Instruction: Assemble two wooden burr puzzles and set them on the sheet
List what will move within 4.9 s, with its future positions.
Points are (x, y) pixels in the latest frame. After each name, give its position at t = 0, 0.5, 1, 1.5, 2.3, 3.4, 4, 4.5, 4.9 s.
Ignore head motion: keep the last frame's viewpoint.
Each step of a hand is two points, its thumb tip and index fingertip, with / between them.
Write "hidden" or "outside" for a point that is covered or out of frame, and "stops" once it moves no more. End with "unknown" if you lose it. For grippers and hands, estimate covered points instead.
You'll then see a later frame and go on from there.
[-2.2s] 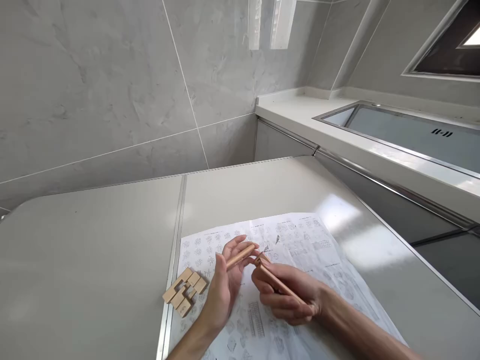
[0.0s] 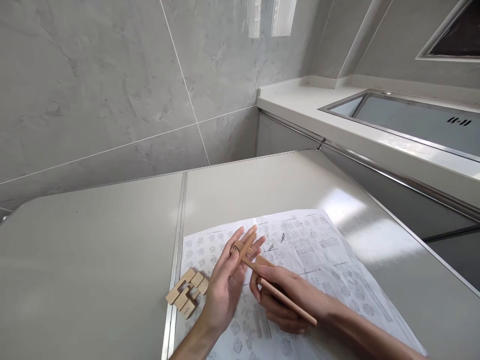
flat wooden slat with narrow notch: (243, 252) (252, 255) (257, 265) (259, 266) (249, 257) (250, 264) (258, 272) (265, 277) (270, 277)
flat wooden slat marked 3: (251, 260) (251, 257) (252, 263) (255, 260) (246, 253) (249, 260) (255, 269) (260, 274) (262, 274)
flat wooden slat with slot: (287, 301) (283, 305) (285, 315) (283, 312) (298, 254) (268, 254) (253, 275) (259, 286) (263, 290)
left hand: (234, 247)/(244, 226) (245, 252)/(246, 227) (254, 262)/(274, 254) (248, 256)/(267, 252) (240, 244)/(258, 245) (242, 247)/(262, 255) (249, 250)/(260, 265) (241, 280)/(255, 241) (285, 300)/(264, 254)
right hand: (255, 261)/(256, 296) (254, 267)/(256, 299) (248, 276)/(259, 306) (249, 277)/(259, 303) (298, 222)/(294, 239) (271, 238)/(281, 260) (262, 260)/(268, 270) (263, 259)/(251, 261) (264, 260)/(264, 267)

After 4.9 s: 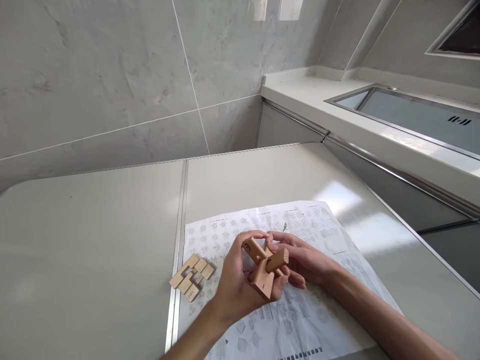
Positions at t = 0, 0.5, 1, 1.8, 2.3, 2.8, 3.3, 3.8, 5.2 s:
flat wooden slat with narrow notch: (272, 263) (269, 262) (271, 244) (324, 213) stops
flat wooden slat marked 3: (264, 260) (269, 269) (271, 247) (322, 214) stops
flat wooden slat with slot: (266, 275) (261, 268) (267, 247) (325, 213) (328, 210) stops
notched wooden block marked 1: (184, 271) (184, 271) (184, 271) (184, 271) (184, 271) (191, 279) (198, 287) (238, 320) (244, 277)
notched wooden block marked 2: (193, 276) (193, 276) (193, 276) (193, 276) (193, 276) (200, 283) (208, 290) (248, 322) (262, 306)
notched pale wooden block: (199, 282) (199, 282) (199, 282) (199, 282) (199, 282) (203, 275) (215, 291) (256, 324) (278, 284)
left hand: (290, 283)/(269, 240) (274, 261)/(270, 258) (278, 259)/(260, 226) (268, 254)/(265, 237) (269, 253)/(268, 239) (221, 288)/(213, 258) (215, 309)/(197, 272) (249, 359)/(267, 302) (258, 310)/(245, 255)
right hand: (268, 245)/(267, 253) (271, 259)/(268, 260) (272, 232)/(273, 245) (333, 210)/(337, 220) (347, 243)/(349, 234) (311, 315)/(303, 310) (312, 320)/(302, 319) (313, 320)/(303, 318) (285, 311)/(279, 300)

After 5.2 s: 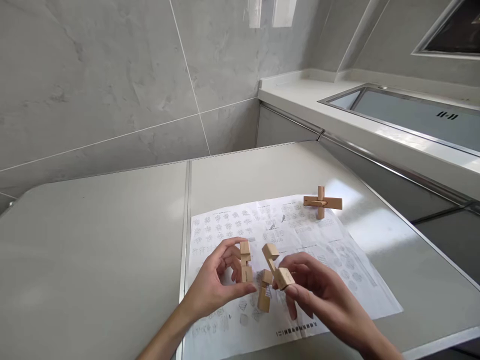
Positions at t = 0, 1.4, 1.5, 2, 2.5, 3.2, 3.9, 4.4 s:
notched wooden block marked 1: (246, 262) (243, 259) (243, 259) (228, 242) (228, 241) (231, 243) (236, 250) (240, 256)
notched wooden block marked 2: (265, 291) (265, 291) (265, 291) (265, 291) (253, 257) (254, 242) (245, 254) (245, 255)
notched pale wooden block: (277, 266) (242, 252) (241, 251) (227, 236) (226, 237) (228, 238) (233, 245) (236, 253)
left hand: (259, 288)/(246, 243) (254, 280)/(244, 244) (255, 279)/(242, 243) (240, 253)/(225, 228) (240, 252)/(224, 228) (243, 254)/(227, 231) (249, 262)/(232, 236) (250, 270)/(240, 241)
right hand: (282, 284)/(278, 278) (243, 250)/(257, 256) (243, 249)/(256, 257) (263, 309)/(252, 272) (245, 263)/(247, 258) (251, 233)/(256, 239) (244, 257)/(249, 250) (247, 260)/(248, 255)

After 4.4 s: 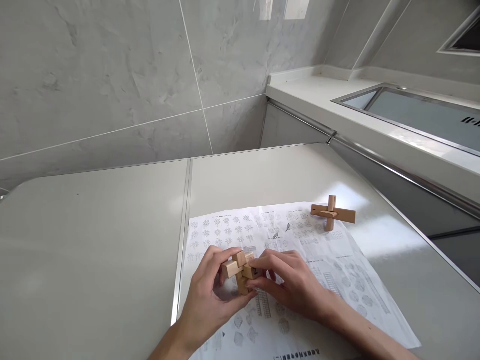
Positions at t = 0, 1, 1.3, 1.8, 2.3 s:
notched wooden block marked 1: (242, 273) (242, 277) (243, 282) (266, 219) (300, 202)
notched wooden block marked 2: (247, 272) (245, 276) (248, 284) (267, 223) (300, 205)
notched pale wooden block: (238, 266) (238, 271) (239, 278) (267, 218) (302, 202)
left hand: (252, 288)/(243, 254) (257, 299)/(245, 257) (254, 301)/(247, 261) (248, 278)/(235, 239) (247, 275)/(238, 247)
right hand: (251, 281)/(252, 273) (250, 267)/(250, 276) (249, 266)/(263, 285) (270, 226)/(271, 250) (301, 201)/(297, 210)

